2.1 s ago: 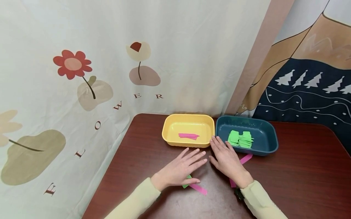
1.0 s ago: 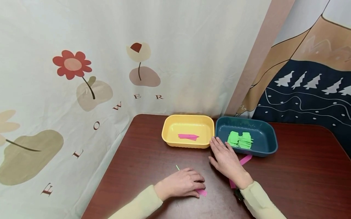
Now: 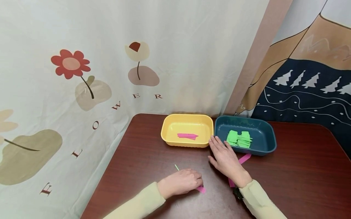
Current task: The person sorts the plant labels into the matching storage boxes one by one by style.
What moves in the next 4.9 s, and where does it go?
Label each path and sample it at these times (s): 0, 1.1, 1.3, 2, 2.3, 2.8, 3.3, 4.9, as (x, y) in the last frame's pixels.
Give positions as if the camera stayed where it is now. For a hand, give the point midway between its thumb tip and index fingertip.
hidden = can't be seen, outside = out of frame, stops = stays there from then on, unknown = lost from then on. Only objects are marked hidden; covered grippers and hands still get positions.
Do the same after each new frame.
pink pointed plant label: (200, 189) (199, 187) (199, 184) (195, 166) (194, 161) (191, 148) (190, 137) (190, 133)
left hand: (195, 188) (194, 187) (194, 184) (189, 167) (186, 159) (184, 148) (183, 138) (182, 131)

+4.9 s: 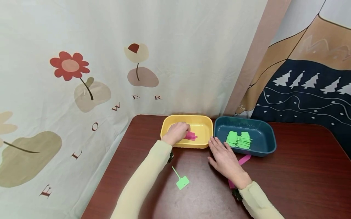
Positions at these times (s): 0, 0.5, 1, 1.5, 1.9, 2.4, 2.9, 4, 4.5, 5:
pink pointed plant label: (231, 184) (231, 184) (231, 184) (231, 184) (231, 184) (231, 184) (231, 184) (229, 176) (230, 181) (226, 181)
left hand: (181, 132) (179, 133) (184, 130) (184, 131) (188, 137) (203, 152) (219, 171) (230, 187) (225, 180) (223, 178)

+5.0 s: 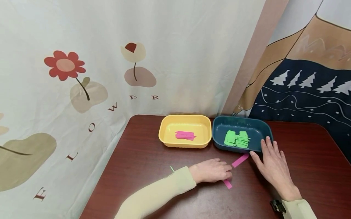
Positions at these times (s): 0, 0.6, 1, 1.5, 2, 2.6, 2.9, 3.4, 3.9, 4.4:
pink pointed plant label: (227, 182) (227, 182) (225, 183) (217, 171) (204, 158) (191, 148) (187, 140) (187, 137) stops
left hand: (222, 177) (222, 177) (219, 179) (210, 168) (199, 159) (186, 147) (181, 143) (179, 135) stops

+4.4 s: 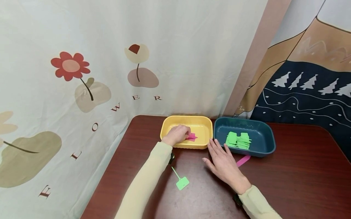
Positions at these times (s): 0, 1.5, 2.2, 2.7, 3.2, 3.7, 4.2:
pink pointed plant label: (243, 161) (243, 161) (243, 161) (243, 161) (239, 159) (235, 159) (219, 164)
left hand: (183, 136) (207, 150) (229, 172) (235, 180) (230, 179) (230, 181) (215, 180)
right hand: (201, 153) (237, 144) (258, 146) stops

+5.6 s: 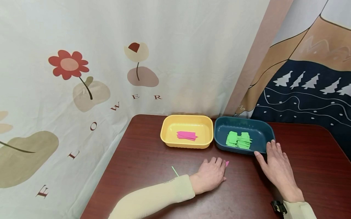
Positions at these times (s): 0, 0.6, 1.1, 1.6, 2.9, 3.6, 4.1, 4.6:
pink pointed plant label: (227, 164) (226, 167) (225, 168) (224, 173) (217, 170) (203, 160) (195, 152) (188, 139)
left hand: (220, 171) (215, 169) (213, 167) (214, 168) (207, 169) (195, 160) (185, 151) (180, 143)

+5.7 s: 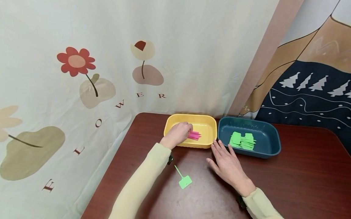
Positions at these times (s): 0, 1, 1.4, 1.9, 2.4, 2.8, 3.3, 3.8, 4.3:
left hand: (184, 132) (184, 133) (185, 131) (182, 132) (175, 135) (166, 137) (159, 140) stops

